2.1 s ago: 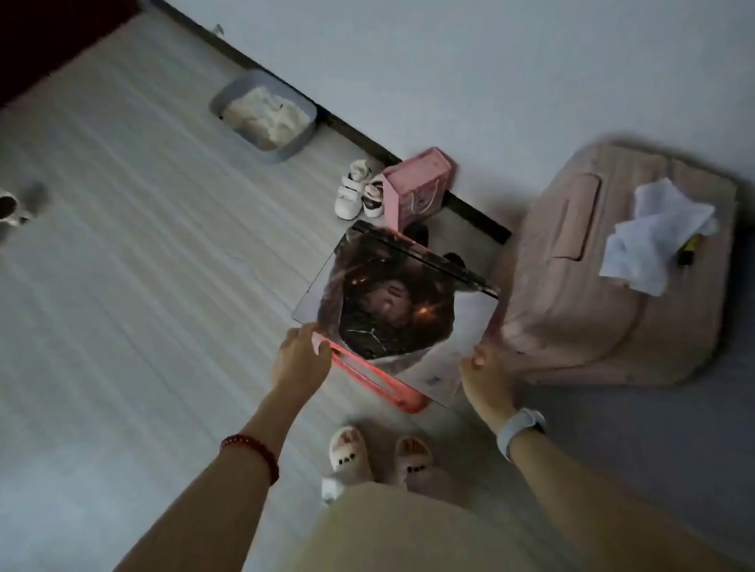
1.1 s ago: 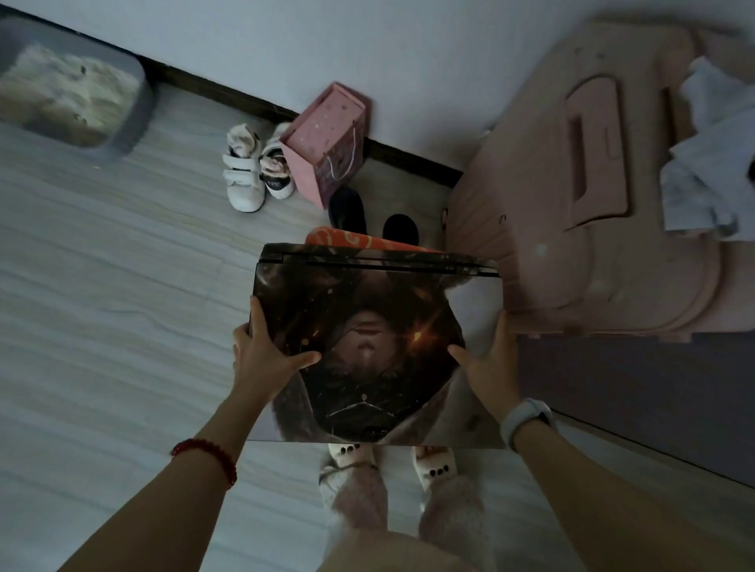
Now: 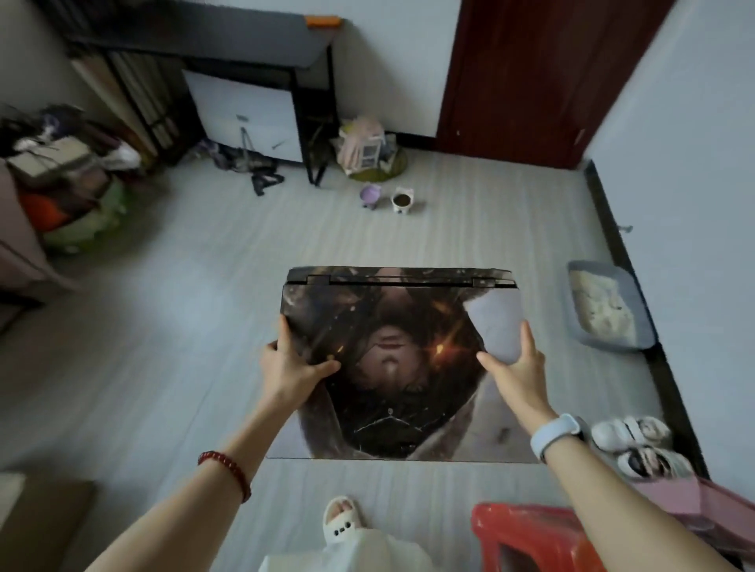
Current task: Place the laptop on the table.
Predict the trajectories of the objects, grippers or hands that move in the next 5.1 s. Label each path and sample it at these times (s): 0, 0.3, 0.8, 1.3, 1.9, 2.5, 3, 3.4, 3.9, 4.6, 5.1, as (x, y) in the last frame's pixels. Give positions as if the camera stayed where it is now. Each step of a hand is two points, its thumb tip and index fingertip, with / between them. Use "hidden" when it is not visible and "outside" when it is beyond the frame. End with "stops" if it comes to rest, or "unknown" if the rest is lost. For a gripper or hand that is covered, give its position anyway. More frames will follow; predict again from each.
laptop with illustrated lid: (401, 360) (307, 293) (244, 168) (188, 113) (188, 59) (196, 41) (215, 40) (229, 48) stops
left hand: (340, 365)/(285, 312) (238, 287)/(179, 253) (185, 144)/(130, 125) (132, 82)/(85, 69) (141, 24)/(112, 13) (153, 5)/outside (177, 6)/(168, 5) (197, 15)/(188, 15) (200, 21)/(191, 20) (201, 26)/(191, 23) (204, 26)/(196, 18)
right hand: (478, 354)/(523, 322) (359, 255)/(393, 225) (277, 116)/(298, 97) (210, 65)/(228, 52) (207, 20)/(223, 14) (208, 6)/(223, 5) (225, 6)/(241, 8) (243, 16)/(256, 18) (246, 25)/(259, 28) (238, 25)/(252, 21) (232, 26)/(248, 22)

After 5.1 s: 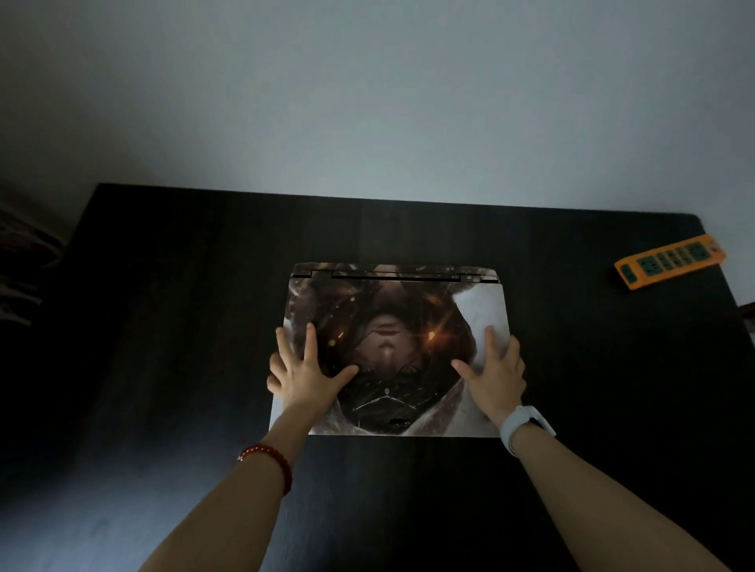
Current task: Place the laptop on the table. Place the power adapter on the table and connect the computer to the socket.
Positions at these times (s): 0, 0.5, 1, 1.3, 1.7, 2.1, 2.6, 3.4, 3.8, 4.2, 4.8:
laptop with illustrated lid: (395, 348) (400, 364) stops
left hand: (357, 365)/(309, 320) (292, 402)/(269, 375) outside outside outside outside outside unknown
right hand: (453, 360)/(490, 325) (411, 392)/(413, 365) outside outside outside outside outside unknown

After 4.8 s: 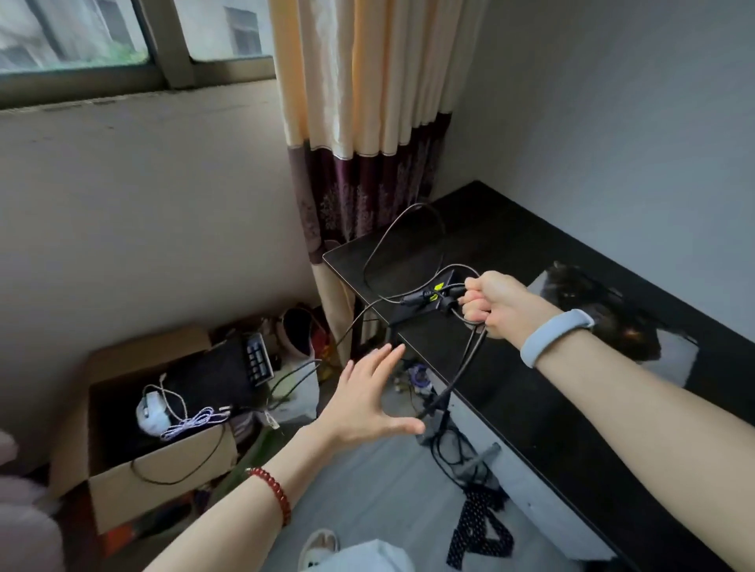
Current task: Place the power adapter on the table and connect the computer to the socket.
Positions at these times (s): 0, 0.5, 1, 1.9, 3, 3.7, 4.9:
black power adapter with cables: (427, 295) (426, 273) (541, 224) outside outside outside outside
left hand: (426, 426)/(404, 344) (325, 359)/(317, 370) (393, 232)/(372, 241) outside/(744, 278) (740, 463)/(714, 451) (694, 484)/(694, 479) (753, 390)/outside
right hand: (474, 295)/(485, 287) (471, 264)/(463, 279) (602, 241)/(587, 256) outside outside outside outside

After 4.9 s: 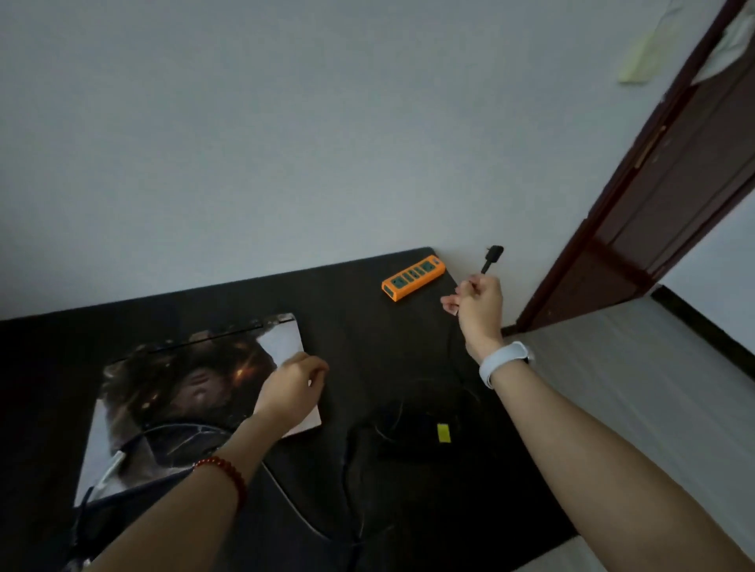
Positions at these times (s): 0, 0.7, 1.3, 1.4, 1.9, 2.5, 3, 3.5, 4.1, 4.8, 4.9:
black power adapter with cables: (419, 433) (329, 357) (324, 278) (320, 282) (320, 291) (320, 293) (323, 296) (322, 298) (320, 299) (331, 301) (331, 301)
left hand: (320, 369)/(327, 365) (200, 268)/(208, 267) (238, 324)/(233, 323) (237, 321)/(232, 325) (225, 323)/(222, 332) (225, 324)/(222, 332) (227, 322)/(228, 330) (226, 323)/(224, 331) (225, 323)/(218, 330) (189, 383)/(173, 369) (162, 428)/(128, 419)
right hand: (467, 284)/(463, 277) (261, 170)/(251, 167) (263, 293)/(254, 285) (256, 300)/(246, 293) (240, 311)/(235, 311) (241, 311)/(234, 312) (246, 312)/(241, 311) (241, 315)/(234, 316) (248, 315)/(234, 317) (283, 371)/(274, 352) (284, 401)/(276, 381)

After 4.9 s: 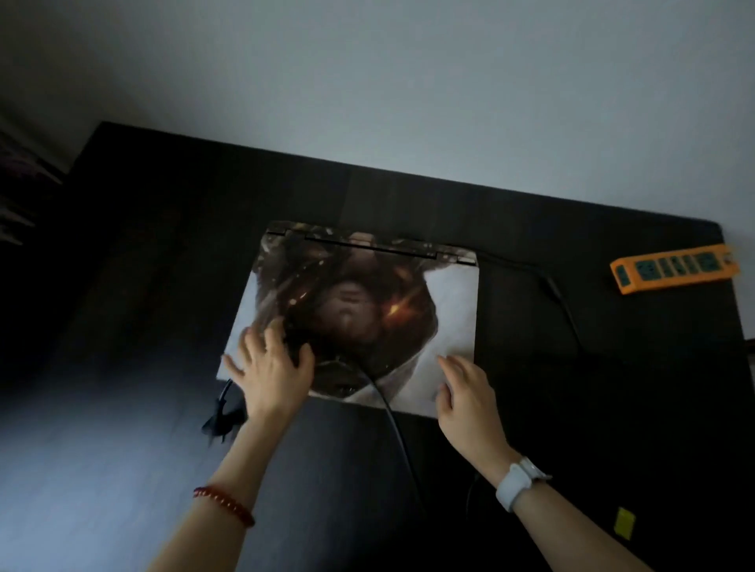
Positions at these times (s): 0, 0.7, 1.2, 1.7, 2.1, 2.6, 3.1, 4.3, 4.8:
black power adapter with cables: (596, 519) (583, 534) (595, 511) (580, 504) (632, 425) outside (585, 175) (566, 201) (557, 210)
left hand: (306, 348)/(277, 320) (294, 417)/(293, 406) (463, 439)/(458, 405) (449, 442)/(446, 408) (456, 363)/(449, 332) (497, 62)/(503, 18) (415, 158)/(411, 135) (531, 223)/(540, 187) (574, 248)/(567, 195)
right hand: (439, 386)/(436, 354) (497, 528)/(491, 482) (573, 537)/(569, 455) (524, 504)/(511, 426) (568, 423)/(563, 345) (724, 45)/outside (528, 195)/(534, 131) (578, 130)/(573, 144) outside

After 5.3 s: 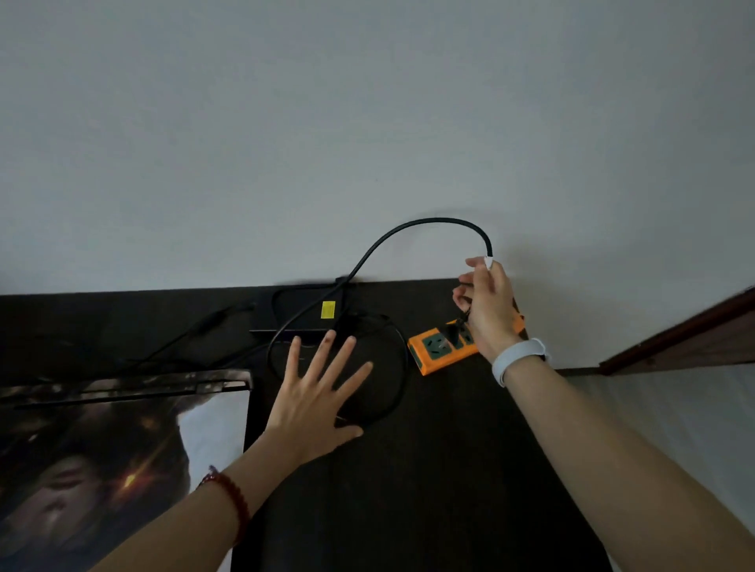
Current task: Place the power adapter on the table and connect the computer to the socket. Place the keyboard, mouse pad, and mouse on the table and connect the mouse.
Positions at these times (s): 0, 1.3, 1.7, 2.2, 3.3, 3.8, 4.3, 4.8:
left hand: (356, 437)/(361, 364) (341, 383)/(335, 334) (340, 384)/(334, 334) (340, 384)/(334, 335) (340, 383)/(336, 334) (224, 507)/(203, 460) outside unknown
right hand: (476, 264)/(462, 264) (449, 319)/(447, 314) (445, 327)/(443, 322) (427, 321)/(431, 314) (428, 329)/(433, 321) (355, 455)/(345, 433) outside unknown

